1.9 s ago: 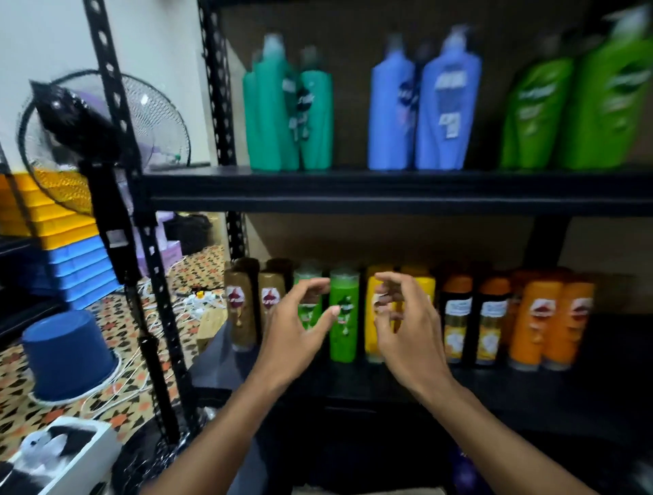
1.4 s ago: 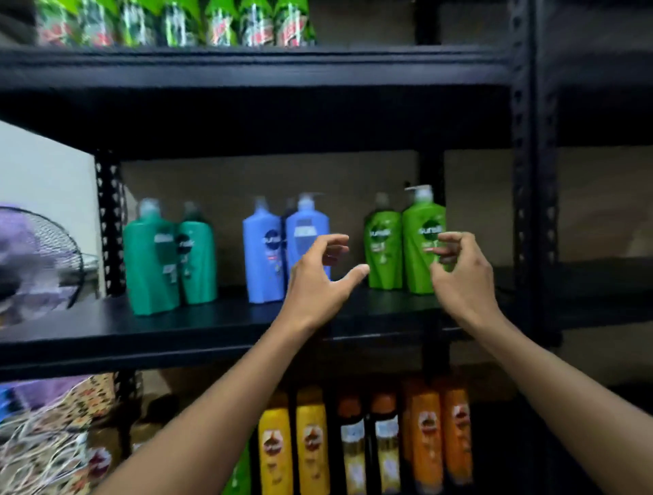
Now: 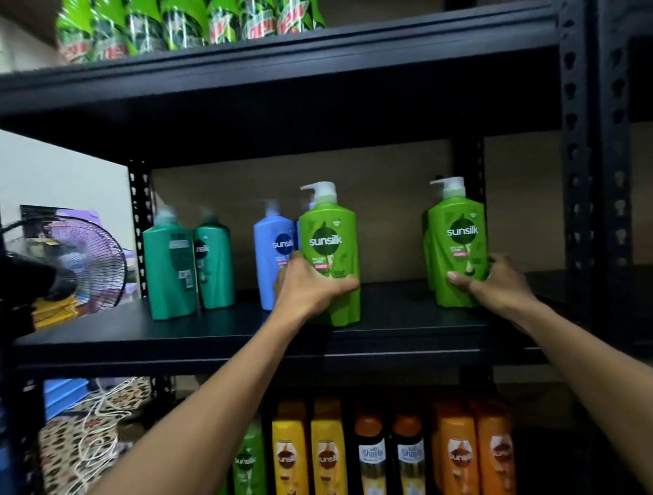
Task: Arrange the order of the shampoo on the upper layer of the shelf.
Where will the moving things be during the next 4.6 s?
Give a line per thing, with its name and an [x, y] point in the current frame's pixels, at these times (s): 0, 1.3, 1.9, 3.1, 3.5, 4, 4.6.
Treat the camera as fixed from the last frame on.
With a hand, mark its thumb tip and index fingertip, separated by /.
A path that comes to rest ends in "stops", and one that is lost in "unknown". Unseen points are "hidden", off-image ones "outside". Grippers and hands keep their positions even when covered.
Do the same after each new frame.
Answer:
green Sunsilk pump bottle: [330, 261] [276, 267] stops
green Sunsilk pump bottle: [458, 249] [387, 253] [389, 251] [400, 246] stops
green Sunsilk pump bottle: [428, 250] [428, 250] [448, 244] [447, 247] [447, 247] [447, 246] [455, 247]
left hand: [358, 277]/[326, 267] [414, 264]/[367, 245] [414, 263]/[373, 249] [424, 284]/[382, 263] [423, 284]/[383, 263] [424, 282]/[383, 256] [427, 294]/[371, 256]
right hand: [445, 272]/[473, 266] [432, 275]/[478, 256] [440, 280]/[454, 262] [439, 282]/[465, 261] [438, 282]/[464, 261] [440, 286]/[466, 260] [444, 294]/[483, 266]

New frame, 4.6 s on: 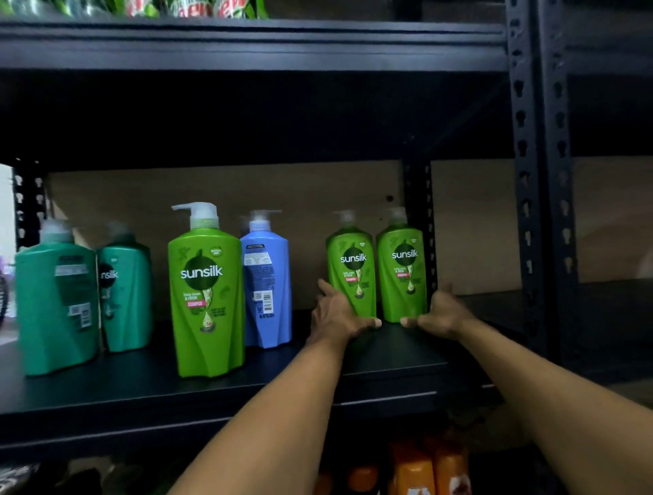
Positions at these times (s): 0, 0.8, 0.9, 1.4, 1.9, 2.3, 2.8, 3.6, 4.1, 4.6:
green Sunsilk pump bottle: [207, 298] [211, 294] [212, 294] [363, 280] [383, 274] [385, 274] stops
left hand: [382, 324]/[322, 282] [244, 322]/[169, 276] [244, 323]/[176, 288] [400, 310]/[338, 287] [419, 302]/[359, 286] [426, 300]/[364, 286] [428, 300]/[364, 288] [382, 332]/[333, 294] [223, 316]/[176, 290] [218, 326]/[178, 307]
right hand: [400, 323]/[437, 291] [394, 336]/[399, 334] [394, 335]/[400, 335] [430, 330]/[436, 324] [426, 330]/[432, 324] [424, 332]/[429, 326] [423, 331]/[430, 328] [410, 340]/[428, 308] [283, 345]/[299, 325] [281, 346]/[291, 342]

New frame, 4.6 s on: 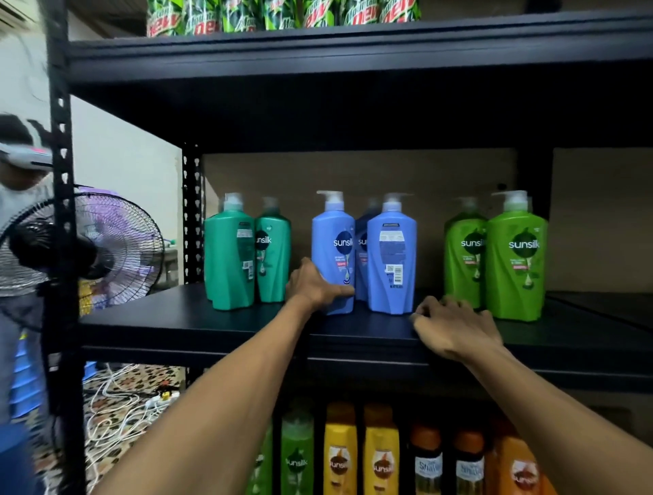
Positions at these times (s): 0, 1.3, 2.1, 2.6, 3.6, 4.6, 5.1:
blue Sunsilk pump bottle: [334, 259] [265, 260] stops
blue Sunsilk pump bottle: [392, 260] [392, 260] [403, 262] [409, 261] [407, 260] [397, 259] [397, 258]
blue Sunsilk pump bottle: [362, 255] [362, 255] [365, 256] [354, 259] [349, 258] stops
left hand: [354, 290]/[317, 272] [377, 262]/[348, 230] [373, 297]/[352, 269] [374, 294]/[354, 275] [372, 282]/[344, 269] [375, 281]/[337, 265] [374, 281]/[335, 264]
right hand: [418, 312]/[419, 311] [416, 309]/[424, 311] [377, 286]/[404, 270] [398, 272]/[412, 255] [388, 281]/[425, 260] [385, 285]/[413, 265] [385, 284]/[413, 264]

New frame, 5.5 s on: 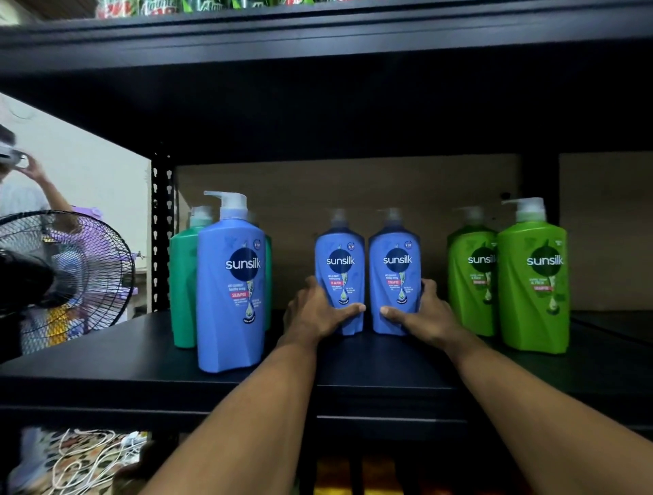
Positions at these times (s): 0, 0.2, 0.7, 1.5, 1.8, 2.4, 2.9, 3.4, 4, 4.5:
blue Sunsilk pump bottle: [231, 292] [231, 292] [231, 292] [231, 292] [231, 292] [353, 286] [371, 283] stops
left hand: [365, 305]/[320, 285] [366, 307]/[320, 286] [369, 306]/[324, 287] [301, 317]/[284, 278] [285, 313]/[197, 253] [388, 308]/[328, 277] [407, 311]/[341, 289] [409, 319]/[343, 293] [406, 322]/[343, 294] [402, 328]/[343, 302]
right hand: [382, 311]/[413, 286] [381, 310]/[414, 285] [381, 310]/[415, 286] [411, 350]/[408, 343] [409, 351]/[405, 348] [416, 347]/[418, 343] [415, 350]/[413, 341] stops

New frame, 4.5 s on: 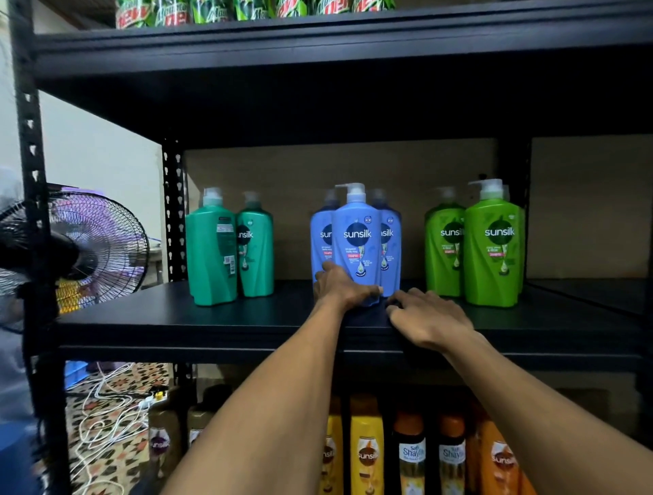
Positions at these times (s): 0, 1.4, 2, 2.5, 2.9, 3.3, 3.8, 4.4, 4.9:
teal Sunsilk pump bottle: [212, 252] [212, 252] [211, 253] [200, 252] [138, 254] [130, 256] stops
teal Sunsilk pump bottle: hidden [165, 246] [165, 246] [165, 246] [165, 246] [165, 246] [196, 248] [202, 248] [207, 250]
left hand: [382, 288]/[334, 269] [257, 282]/[224, 257] [234, 283]/[195, 264] [214, 299]/[192, 282] [157, 305]/[133, 290] [158, 277]/[105, 237] [222, 277]/[186, 246] [227, 279]/[193, 254] [232, 262]/[209, 245]
right hand: [389, 305]/[388, 301] [310, 310]/[299, 308] [265, 303]/[270, 304] [266, 304]/[270, 304] [264, 304]/[266, 301] [265, 304]/[273, 292] [236, 280]/[284, 260] [238, 282]/[271, 264] [250, 281]/[279, 262]

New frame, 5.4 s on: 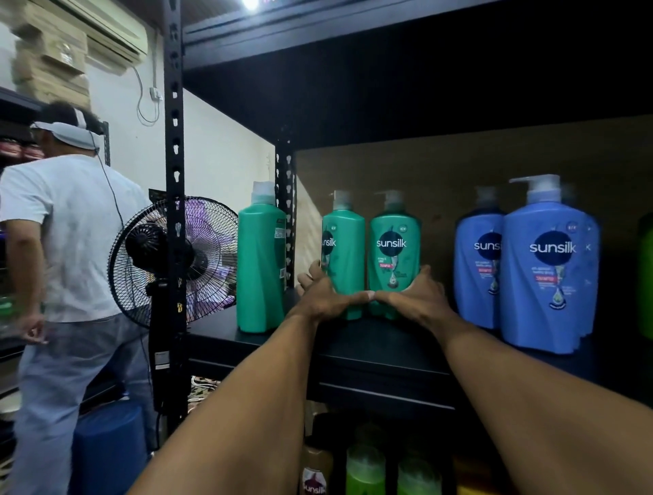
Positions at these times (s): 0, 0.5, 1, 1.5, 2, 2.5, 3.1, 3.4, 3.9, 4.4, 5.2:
teal Sunsilk pump bottle: [261, 264] [261, 264] [261, 264] [261, 264] [261, 264] [261, 264] [260, 261] [262, 262] [315, 264] [350, 261] [350, 261]
teal Sunsilk pump bottle: [343, 260] [337, 252] [334, 252] [332, 250] [331, 249] [317, 239] stops
left hand: [381, 296]/[341, 274] [363, 291]/[316, 272] [360, 295]/[318, 273] [360, 295]/[318, 272] [360, 296]/[319, 273] [361, 320]/[320, 274] [287, 278]/[226, 234] [291, 280]/[237, 254] [353, 304]/[299, 283] [389, 300]/[317, 283] [388, 299]/[324, 284]
right hand: [367, 293]/[410, 273] [371, 292]/[397, 282] [372, 293]/[397, 282] [369, 294]/[398, 279] [368, 295]/[400, 280] [396, 329]/[415, 291] [404, 330]/[404, 329] stops

